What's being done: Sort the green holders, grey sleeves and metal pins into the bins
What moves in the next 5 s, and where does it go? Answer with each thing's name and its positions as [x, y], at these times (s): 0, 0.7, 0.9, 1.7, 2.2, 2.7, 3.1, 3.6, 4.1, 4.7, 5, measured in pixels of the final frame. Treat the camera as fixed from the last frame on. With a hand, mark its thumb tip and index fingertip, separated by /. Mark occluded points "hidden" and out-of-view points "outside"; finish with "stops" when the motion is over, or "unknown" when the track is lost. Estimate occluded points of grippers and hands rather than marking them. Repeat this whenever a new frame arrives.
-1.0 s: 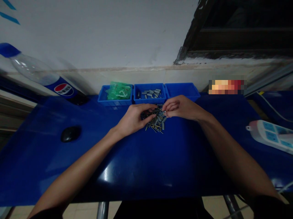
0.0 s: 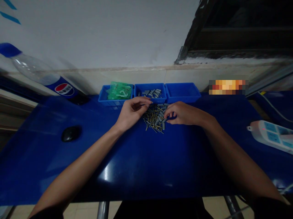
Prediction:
grey sleeve: hidden [166, 116] [164, 114] [150, 103] hidden hidden hidden hidden hidden hidden hidden
grey sleeve: hidden hidden hidden hidden [166, 113] [164, 110] [164, 108] [155, 106] hidden hidden hidden
left hand: [151, 106]/[152, 104] [154, 110]/[155, 109] [155, 111]/[156, 109] [152, 106]/[149, 102] [151, 105]/[151, 103] [153, 108]/[154, 106] [157, 112]/[158, 109] [154, 108]/[152, 104] [148, 102]/[146, 98] [154, 103]/[154, 101] [155, 108]/[156, 106]
right hand: [169, 122]/[164, 121] [171, 120]/[169, 118] [165, 118]/[166, 113] [164, 116]/[161, 113] [169, 115]/[165, 114] [168, 115]/[161, 110] [162, 110]/[165, 106] [161, 113]/[162, 109] [168, 115]/[165, 115] [164, 115]/[165, 114] [164, 112]/[165, 109]

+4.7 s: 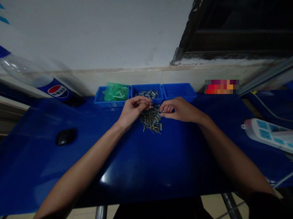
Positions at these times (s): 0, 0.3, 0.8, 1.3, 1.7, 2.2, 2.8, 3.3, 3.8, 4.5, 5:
grey sleeve: hidden hidden hidden hidden hidden [160, 115] [165, 112] [158, 108] [148, 103] hidden hidden
left hand: [151, 104]/[151, 102] [153, 109]/[153, 107] [157, 110]/[157, 107] [146, 98]/[144, 95] [147, 102]/[148, 100] [149, 104]/[151, 103] [150, 106]/[151, 104] [156, 110]/[155, 107] [149, 104]/[149, 100] [150, 107]/[152, 105] [151, 107]/[153, 106]
right hand: [161, 116]/[162, 115] [161, 113]/[162, 110] [161, 113]/[164, 111] [162, 117]/[162, 114] [162, 119]/[161, 117] [164, 118]/[161, 116] [166, 117]/[164, 113] [156, 109]/[160, 106] [159, 116]/[159, 111] [162, 121]/[161, 117] [161, 116]/[160, 113]

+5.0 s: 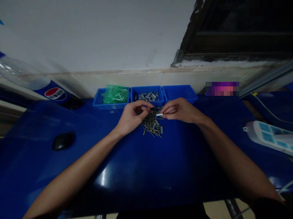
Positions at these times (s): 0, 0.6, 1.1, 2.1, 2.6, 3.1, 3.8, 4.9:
grey sleeve: [159, 115] [159, 112] [149, 103] hidden hidden hidden hidden hidden
grey sleeve: hidden hidden hidden [158, 122] [160, 113] [159, 112] hidden hidden
grey sleeve: [161, 130] [161, 130] [161, 130] [161, 130] [161, 130] [161, 130] [163, 129] [161, 109]
left hand: [152, 110]/[153, 108] [157, 116]/[156, 113] [150, 107]/[148, 102] [151, 107]/[151, 103] [153, 110]/[154, 106] [159, 113]/[157, 110] [151, 107]/[151, 104] [156, 111]/[156, 108]
right hand: [162, 119]/[161, 116] [162, 116]/[162, 111] [166, 120]/[162, 117] [160, 124]/[155, 122] [158, 115]/[161, 113] [158, 115]/[162, 109] [164, 129]/[164, 125] [159, 111]/[161, 109]

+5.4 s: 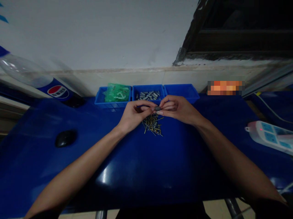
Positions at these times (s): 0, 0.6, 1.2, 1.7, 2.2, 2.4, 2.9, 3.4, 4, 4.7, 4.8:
grey sleeve: hidden hidden [164, 111] [160, 109] [150, 97] hidden hidden hidden hidden hidden hidden
grey sleeve: hidden hidden hidden hidden [165, 106] [165, 106] [163, 111] [163, 112] [156, 110] hidden hidden
left hand: [155, 109]/[156, 106] [152, 105]/[152, 104] [154, 109]/[156, 108] [159, 111]/[157, 108] [150, 102]/[148, 98] [148, 101]/[147, 98] [153, 106]/[153, 104] [156, 110]/[157, 107] [156, 111]/[156, 108] [151, 105]/[152, 104] [152, 106]/[152, 104]
right hand: [158, 114]/[161, 109] [167, 113]/[161, 110] [166, 115]/[161, 113] [162, 113]/[165, 109] [168, 111]/[165, 109] [172, 112]/[166, 108] [166, 115]/[161, 113] [163, 113]/[164, 109] [158, 112]/[158, 108] [163, 113]/[157, 113] [163, 113]/[158, 113]

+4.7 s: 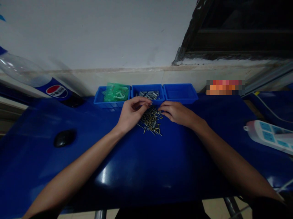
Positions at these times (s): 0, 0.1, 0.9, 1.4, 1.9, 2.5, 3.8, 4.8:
left hand: [150, 105]/[151, 103] [151, 105]/[152, 104] [152, 107]/[153, 105] [158, 112]/[158, 108] [149, 103]/[148, 98] [149, 105]/[150, 103] [149, 102]/[149, 97] [140, 126]/[141, 115]
right hand: [162, 113]/[156, 112] [162, 113]/[157, 113] [162, 112]/[158, 114] [157, 114]/[161, 109] [161, 121]/[155, 124] [160, 123]/[157, 122] [161, 111]/[160, 109] [159, 122]/[157, 115]

